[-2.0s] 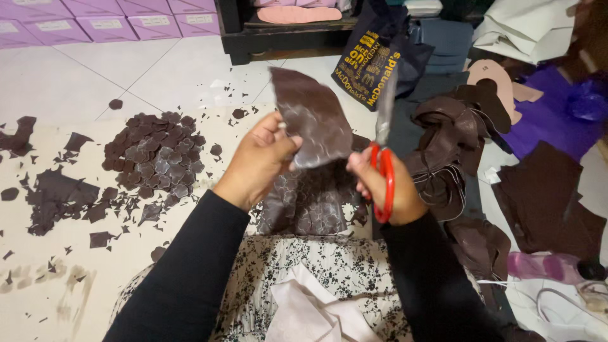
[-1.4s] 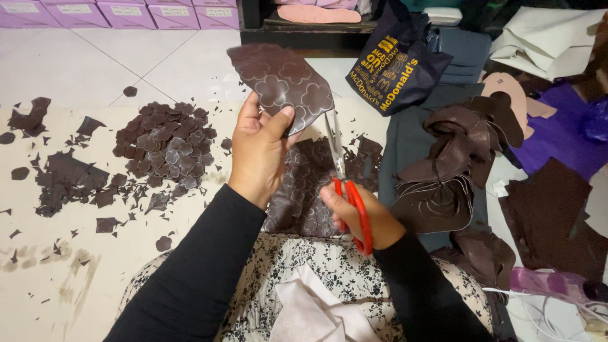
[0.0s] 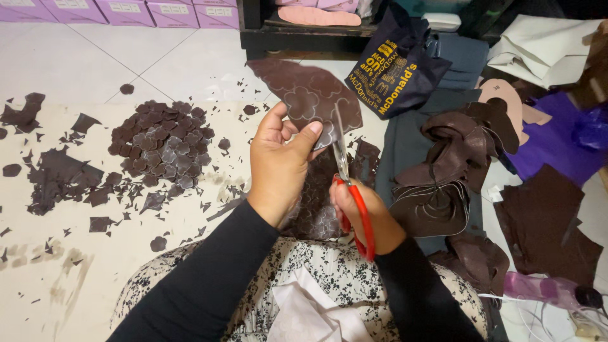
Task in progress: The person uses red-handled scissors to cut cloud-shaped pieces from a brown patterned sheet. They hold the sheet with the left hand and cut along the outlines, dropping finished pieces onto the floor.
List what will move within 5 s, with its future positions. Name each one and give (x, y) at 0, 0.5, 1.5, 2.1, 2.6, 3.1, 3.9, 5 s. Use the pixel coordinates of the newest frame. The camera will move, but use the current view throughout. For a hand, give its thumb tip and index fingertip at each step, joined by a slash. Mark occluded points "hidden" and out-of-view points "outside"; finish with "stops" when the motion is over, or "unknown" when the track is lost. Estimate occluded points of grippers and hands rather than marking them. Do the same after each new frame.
brown sheet with traced cloud outlines: (310, 99) (307, 99) (311, 101) (315, 100) (317, 102) (321, 103) (308, 90) (313, 111)
left hand: (318, 125)/(306, 102) (312, 123)/(301, 101) (313, 122)/(294, 92) (315, 137)/(311, 104) (316, 141)/(314, 99) (326, 148)/(326, 110) (318, 134)/(315, 102) (317, 144)/(318, 118)

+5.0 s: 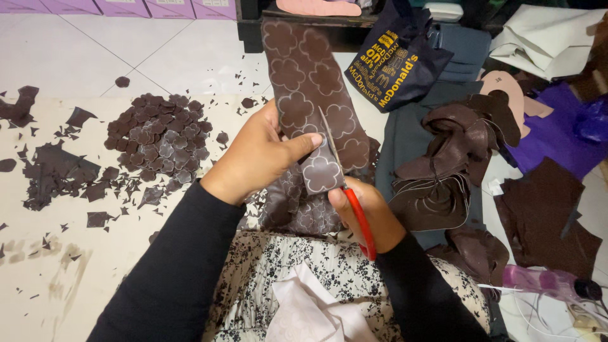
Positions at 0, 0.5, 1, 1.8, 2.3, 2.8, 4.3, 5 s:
red-handled scissors: (346, 187) (344, 188) (341, 192) (350, 174) (361, 171) (368, 177) (363, 164) (361, 160)
brown sheet with traced cloud outlines: (313, 103) (312, 111) (315, 126) (326, 104) (337, 90) (344, 81) (339, 102) (339, 116)
left hand: (318, 137)/(318, 110) (312, 142)/(314, 113) (313, 156)/(318, 126) (321, 132)/(326, 100) (331, 111)/(331, 83) (344, 112)/(343, 73) (332, 107)/(336, 86) (332, 105)/(337, 88)
right hand: (333, 191)/(329, 202) (335, 195)/(344, 212) (330, 204)/(341, 215) (337, 181)/(339, 194) (345, 178)/(341, 188) (344, 168)/(349, 194) (344, 164)/(337, 168) (345, 165)/(333, 165)

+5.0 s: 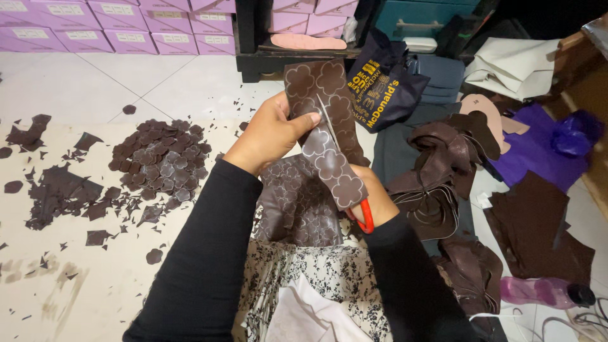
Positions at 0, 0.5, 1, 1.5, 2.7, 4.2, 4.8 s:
red-handled scissors: (348, 169) (341, 170) (342, 167) (337, 168) (342, 168) (338, 161) (338, 160)
brown sheet with traced cloud outlines: (324, 127) (316, 135) (319, 143) (319, 157) (339, 164) (326, 176) (325, 179)
left hand: (318, 117)/(321, 103) (304, 109)/(307, 94) (315, 114)/(319, 96) (308, 111)/(303, 77) (319, 112)/(317, 83) (320, 117)/(321, 116) (321, 119)/(321, 120)

